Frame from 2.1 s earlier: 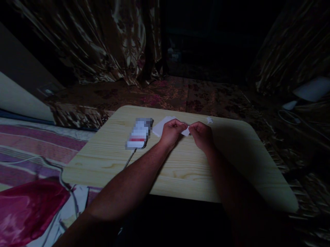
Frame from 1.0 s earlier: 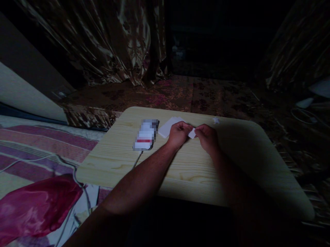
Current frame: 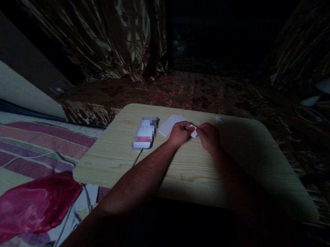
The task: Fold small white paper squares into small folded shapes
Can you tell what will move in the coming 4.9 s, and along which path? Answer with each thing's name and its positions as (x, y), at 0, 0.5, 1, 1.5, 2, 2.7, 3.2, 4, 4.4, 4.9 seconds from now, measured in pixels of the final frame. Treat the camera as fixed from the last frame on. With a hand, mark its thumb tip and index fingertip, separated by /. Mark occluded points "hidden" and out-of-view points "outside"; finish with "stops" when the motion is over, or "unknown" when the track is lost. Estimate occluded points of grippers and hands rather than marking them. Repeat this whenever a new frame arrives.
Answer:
left hand: (197, 127)/(190, 132) (196, 129)/(190, 132) (195, 125)/(191, 128) (194, 123)/(190, 126) (193, 122)/(190, 125) (194, 125)/(191, 128) (196, 126)/(193, 128) (197, 130)/(193, 126) (196, 130)/(194, 126) (194, 131)/(194, 127)

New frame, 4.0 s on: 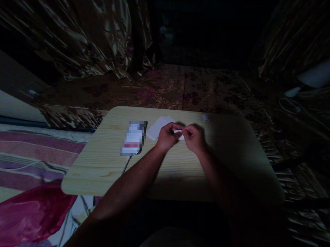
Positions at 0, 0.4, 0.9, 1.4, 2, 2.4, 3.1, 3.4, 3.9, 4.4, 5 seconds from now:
left hand: (184, 133)/(180, 129) (183, 133)/(182, 128) (182, 134)/(181, 129) (179, 129)/(176, 125) (179, 127)/(176, 125) (180, 130)/(178, 127) (182, 133)/(181, 128) (180, 129)/(181, 127) (181, 134)/(182, 128) stops

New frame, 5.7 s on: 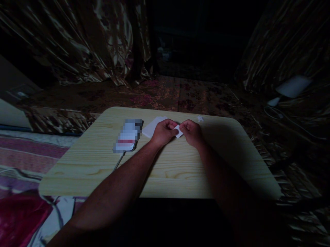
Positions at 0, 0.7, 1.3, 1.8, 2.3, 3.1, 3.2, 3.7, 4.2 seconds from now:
left hand: (180, 132)/(177, 127) (181, 131)/(177, 127) (181, 132)/(178, 127) (178, 128)/(176, 129) (176, 124)/(175, 126) stops

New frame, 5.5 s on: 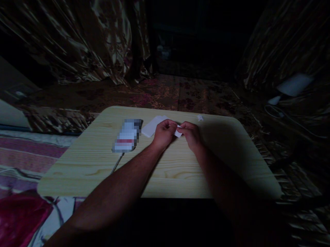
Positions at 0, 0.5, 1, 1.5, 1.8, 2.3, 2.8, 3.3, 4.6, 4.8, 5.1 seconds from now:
small folded white paper: (178, 132) (178, 127) (179, 128) (179, 129) (177, 131) (178, 131) (177, 131) (178, 124) (177, 122) stops
right hand: (177, 127)/(178, 131) (175, 130)/(177, 129) (176, 130)/(177, 129) (177, 129)/(177, 130) (177, 126)/(178, 131) (178, 126)/(179, 128) (177, 125)/(178, 128) (179, 125)/(180, 126) (179, 124)/(182, 125) (180, 125)/(181, 125) (180, 126)/(179, 125)

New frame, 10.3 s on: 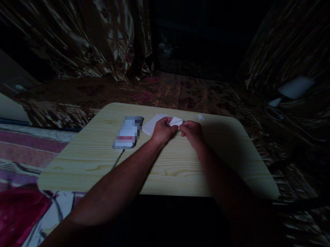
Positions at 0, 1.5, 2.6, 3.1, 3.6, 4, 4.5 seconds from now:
left hand: (180, 127)/(176, 122) (183, 131)/(177, 121) (183, 133)/(178, 123) (183, 132)/(178, 124) (183, 134)/(180, 125) (182, 133)/(178, 125) (181, 131)/(177, 125)

